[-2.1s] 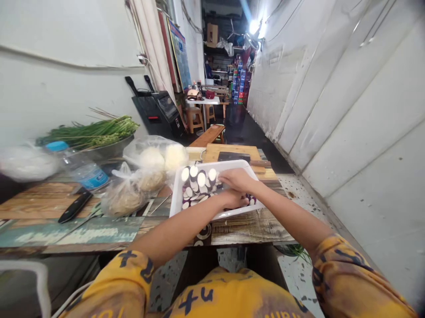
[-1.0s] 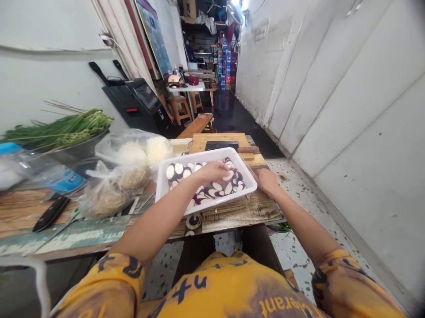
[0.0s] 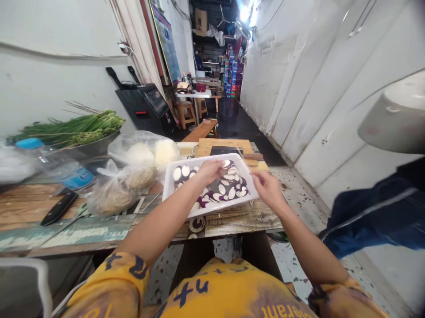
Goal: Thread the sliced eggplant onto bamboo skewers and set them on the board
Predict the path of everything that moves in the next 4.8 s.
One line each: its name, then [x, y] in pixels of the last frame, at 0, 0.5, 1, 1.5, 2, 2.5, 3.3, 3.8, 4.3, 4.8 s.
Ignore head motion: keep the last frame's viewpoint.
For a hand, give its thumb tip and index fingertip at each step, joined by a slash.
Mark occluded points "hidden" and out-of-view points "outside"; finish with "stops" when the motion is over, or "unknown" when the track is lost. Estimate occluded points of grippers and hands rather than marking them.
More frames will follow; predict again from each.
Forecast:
bamboo skewer: [247, 168] [241, 187] [241, 187] [241, 190] [242, 184] [252, 179] [252, 185] [241, 196] stops
oval eggplant slice: [226, 163] [225, 162] [226, 162] [228, 163] [235, 168] [244, 166] [245, 177] [239, 194] stops
left hand: [226, 163]/[226, 163] [226, 161]/[224, 160] [226, 161]/[224, 160] [229, 163]/[228, 162] [235, 166]/[234, 167] [229, 179]/[224, 180] [237, 193]/[236, 193] [230, 165]/[226, 165] [227, 163]/[229, 165] [227, 162]/[230, 164]
right hand: [254, 176]/[250, 174] [246, 198]/[241, 190] [245, 198]/[240, 190] [243, 197]/[238, 190] [242, 185]/[237, 180] [252, 176]/[248, 175] [255, 188]/[250, 186] [251, 207]/[246, 204] [248, 205]/[242, 204] [249, 204]/[242, 202]

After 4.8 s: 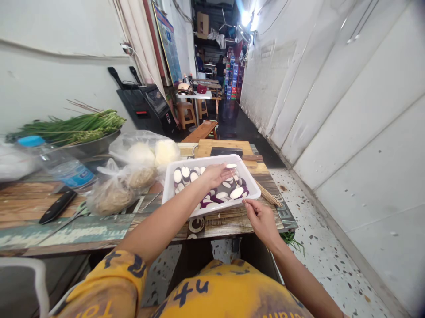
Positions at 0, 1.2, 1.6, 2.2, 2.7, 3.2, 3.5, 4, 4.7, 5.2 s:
bamboo skewer: [239, 195] [241, 195] [242, 188] [258, 182] [256, 186] [247, 195] stops
oval eggplant slice: [236, 193] [236, 188] [235, 181] [252, 174] [252, 181] [244, 193] stops
oval eggplant slice: [230, 166] [233, 167] [238, 171] [256, 166] [255, 173] [246, 183] stops
left hand: [227, 163]/[230, 164] [231, 166]/[228, 166] [236, 169]/[235, 169] [238, 188]/[245, 185] [239, 177]/[237, 177] [235, 168]/[235, 169] [233, 167]/[233, 167] stops
right hand: [248, 204]/[242, 202] [246, 200]/[240, 196] [244, 192]/[238, 190] [261, 186]/[255, 182] [262, 193]/[256, 189] [257, 204]/[250, 201] [255, 205]/[248, 202] stops

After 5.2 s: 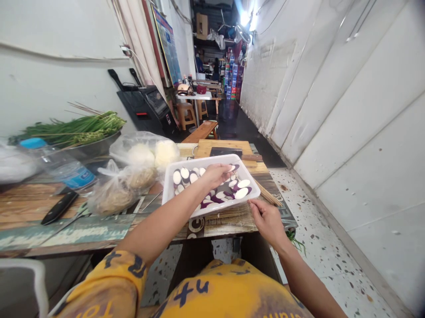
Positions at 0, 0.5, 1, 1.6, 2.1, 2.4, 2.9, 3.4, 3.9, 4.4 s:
bamboo skewer: [245, 196] [244, 196] [244, 194] [256, 182] [253, 187] [247, 193] [245, 195] stops
oval eggplant slice: [241, 193] [240, 191] [239, 188] [252, 176] [249, 183] [244, 191] [242, 193] stops
oval eggplant slice: [244, 184] [242, 182] [242, 179] [256, 168] [252, 173] [247, 181] [244, 184] stops
oval eggplant slice: [233, 168] [234, 168] [234, 168] [249, 164] [244, 170] [238, 178] [236, 180] stops
oval eggplant slice: hidden hidden hidden hidden [231, 179] [228, 169] [226, 169] [224, 161] [232, 163] [233, 163]
left hand: [232, 168]/[230, 168] [233, 168]/[232, 169] [235, 169]/[232, 170] [232, 174]/[231, 178] [234, 187]/[229, 184] [230, 167]/[225, 167] [229, 168]/[230, 165] [229, 168]/[228, 161] [228, 167]/[230, 166] [229, 166]/[227, 166]
right hand: [252, 204]/[245, 201] [250, 203]/[245, 199] [249, 200]/[244, 195] [260, 189]/[255, 185] [260, 195]/[254, 191] [256, 203]/[250, 200] [254, 206]/[248, 202] stops

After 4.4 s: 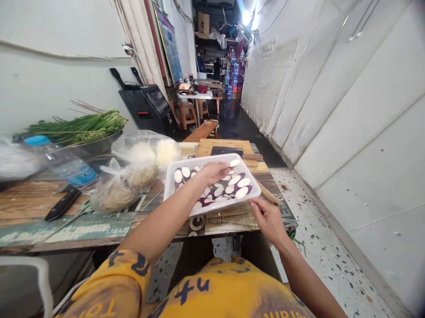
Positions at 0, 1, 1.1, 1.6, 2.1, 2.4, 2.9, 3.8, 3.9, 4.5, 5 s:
bamboo skewer: [244, 194] [244, 194] [244, 194] [245, 193] [243, 192] [243, 192] [244, 191] [242, 181] [242, 181] [240, 185] [240, 185]
oval eggplant slice: [242, 192] [242, 191] [242, 191] [241, 190] [239, 189] [240, 189] [241, 188] [238, 175] [238, 175] [236, 181] [236, 182]
oval eggplant slice: [244, 182] [244, 181] [244, 181] [244, 180] [242, 179] [243, 179] [243, 179] [242, 166] [242, 166] [239, 169] [239, 172]
oval eggplant slice: [234, 180] [235, 178] [235, 178] [235, 177] [233, 176] [233, 177] [234, 176] [234, 162] [233, 162] [230, 164] [233, 165]
oval eggplant slice: [234, 163] [237, 164] [237, 165] [238, 165] [237, 165] [237, 165] [238, 166] [238, 153] [238, 153] [234, 155] [234, 155]
left hand: [230, 165]/[228, 165] [233, 167]/[232, 167] [233, 167]/[232, 168] [235, 168]/[233, 168] [236, 167]/[236, 164] [236, 167]/[234, 167] [237, 168]/[235, 169] [243, 170]/[241, 171] [243, 172]/[241, 173] [240, 167]/[239, 167] [238, 162]/[238, 164]
right hand: [253, 205]/[247, 201] [252, 203]/[246, 200] [252, 202]/[246, 200] [252, 201]/[246, 198] [250, 201]/[244, 197] [251, 202]/[245, 196] [252, 200]/[246, 195] [246, 187]/[241, 184] [246, 187]/[241, 184] stops

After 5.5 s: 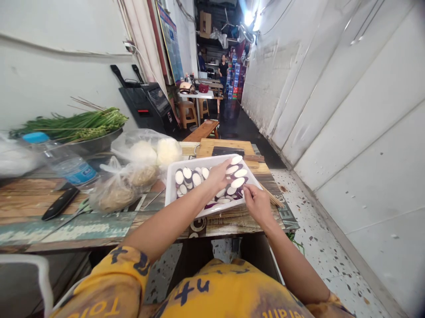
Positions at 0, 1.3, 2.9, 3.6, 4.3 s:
bamboo skewer: hidden hidden [259, 174] [247, 191] [242, 195]
left hand: [232, 157]/[233, 161] [228, 204]/[231, 203] unknown
right hand: [246, 189]/[241, 187] [260, 185]/[261, 188] [265, 179]/[260, 177] [256, 199]/[251, 192] [250, 211]/[245, 202]

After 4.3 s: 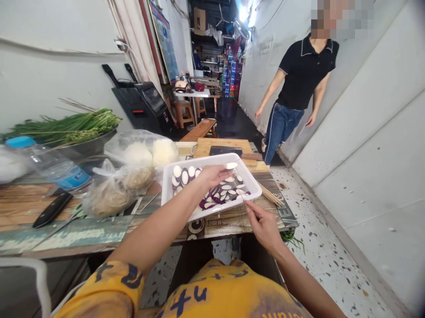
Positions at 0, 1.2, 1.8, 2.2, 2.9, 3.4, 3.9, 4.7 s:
bamboo skewer: [240, 194] [243, 194] [251, 183] [254, 187] [256, 193] [256, 195] [252, 198] [250, 198]
oval eggplant slice: [230, 166] [234, 165] [247, 172] [254, 179] [256, 187] [255, 189] [253, 193] [250, 193]
left hand: [227, 166]/[226, 164] [230, 167]/[228, 165] [240, 171]/[241, 172] [232, 182]/[234, 182] [239, 177]/[238, 178] [238, 169]/[239, 166] [234, 165]/[232, 163] [233, 165]/[228, 165]
right hand: [248, 211]/[243, 201] [250, 208]/[244, 199] [250, 184]/[246, 185] [256, 191]/[251, 190] [259, 201]/[254, 199] [260, 202]/[254, 200] [257, 208]/[251, 203] [255, 208]/[249, 203]

